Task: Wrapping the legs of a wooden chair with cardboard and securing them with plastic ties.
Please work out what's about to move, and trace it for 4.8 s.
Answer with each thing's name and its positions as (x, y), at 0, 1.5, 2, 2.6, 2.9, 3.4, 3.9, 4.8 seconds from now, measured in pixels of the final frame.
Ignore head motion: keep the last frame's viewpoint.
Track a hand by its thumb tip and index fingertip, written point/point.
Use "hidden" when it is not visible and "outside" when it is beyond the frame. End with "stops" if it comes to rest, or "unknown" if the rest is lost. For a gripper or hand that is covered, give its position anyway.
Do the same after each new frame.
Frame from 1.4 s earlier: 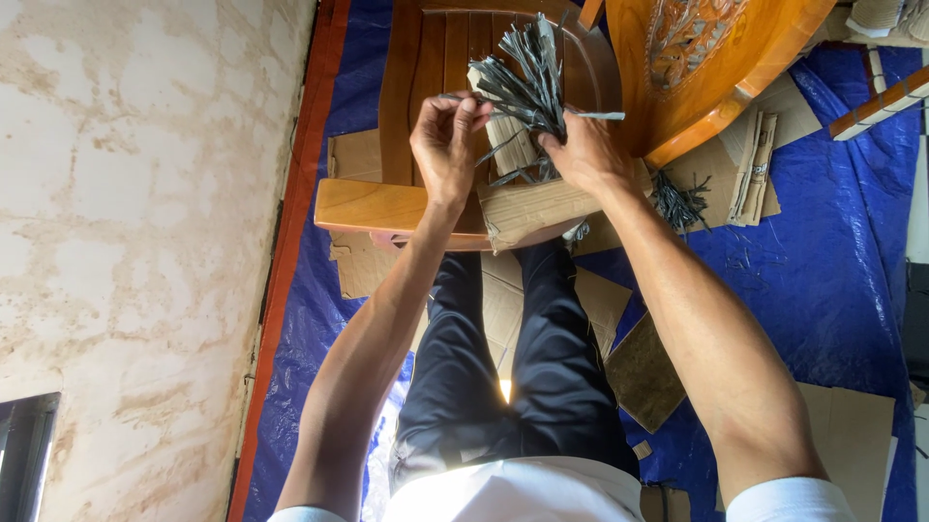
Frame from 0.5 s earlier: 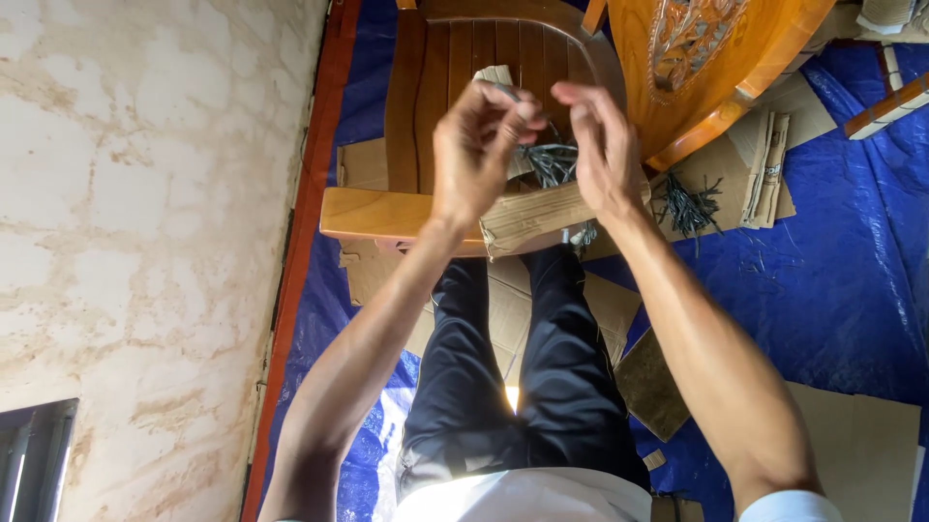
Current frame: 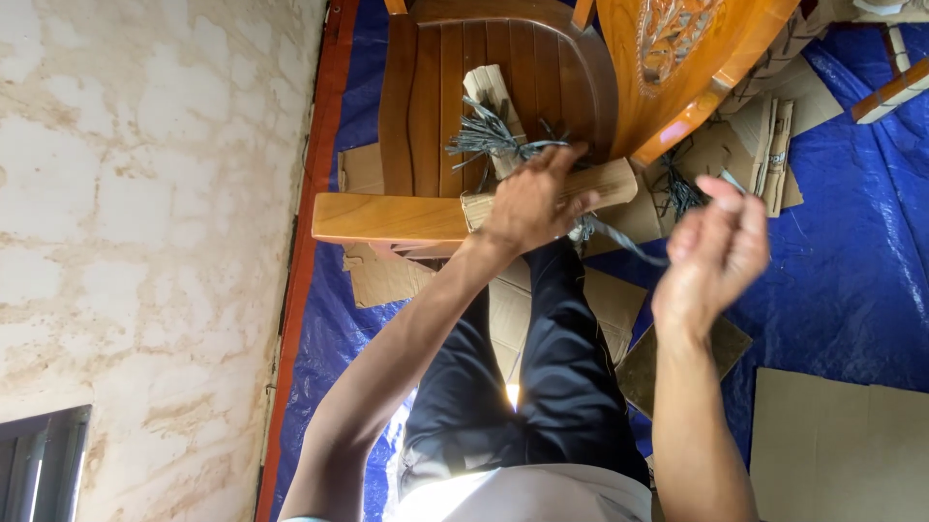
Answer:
single grey plastic tie: (617, 236) (587, 254) (592, 250) (608, 249) (609, 258) (623, 211) (609, 201) (621, 179)
left hand: (598, 199)/(577, 148) (597, 201)/(591, 154) (603, 143)/(578, 149) (592, 139)/(591, 128) (608, 151)/(600, 115) (616, 158)/(607, 149) (616, 160)/(609, 152) (634, 183)/(618, 164)
right hand: (722, 195)/(698, 190) (624, 186)/(600, 183) (620, 178)/(613, 188) (624, 181)/(618, 199) (618, 183)/(622, 208) (626, 207)/(621, 189) (616, 210)/(618, 191) (617, 184)/(611, 190)

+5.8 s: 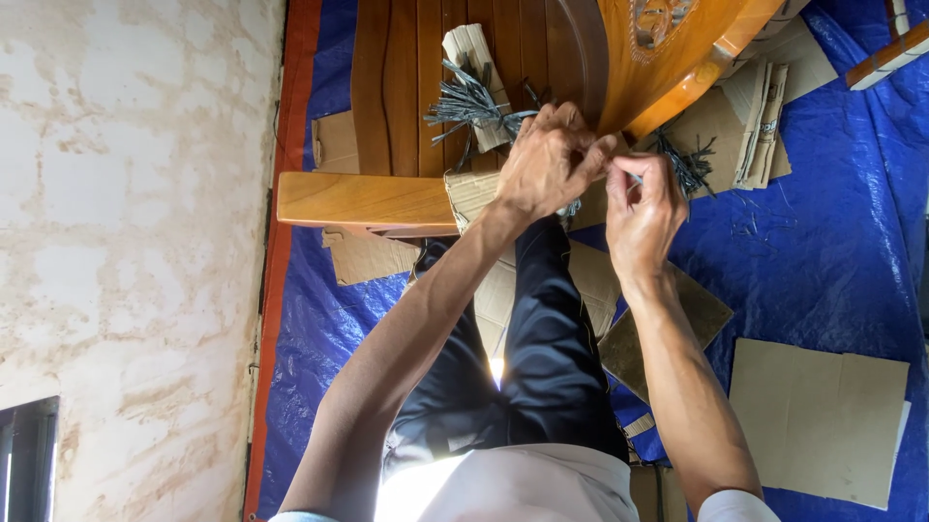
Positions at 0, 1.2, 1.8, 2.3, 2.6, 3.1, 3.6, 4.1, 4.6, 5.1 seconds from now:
single grey plastic tie: (627, 171) (601, 165) (601, 170) (599, 159) (600, 156) (626, 190) (607, 168) (641, 146) (626, 143) (600, 168)
left hand: (615, 150)/(597, 153) (577, 115)/(577, 121) (578, 112)/(569, 112) (579, 114)/(569, 111) (583, 115)/(576, 116) (616, 201)/(616, 180) (592, 171)/(616, 142) (592, 176)/(598, 162) (597, 179)/(596, 165) (587, 163)/(594, 132)
right hand: (610, 164)/(622, 162) (617, 200)/(622, 196) (624, 215)/(622, 181) (604, 183)/(605, 175) (611, 180)/(613, 172) (607, 177)/(616, 162) (611, 172)/(607, 165) (609, 165)/(623, 168) (605, 181)/(614, 165) (606, 181)/(604, 174)

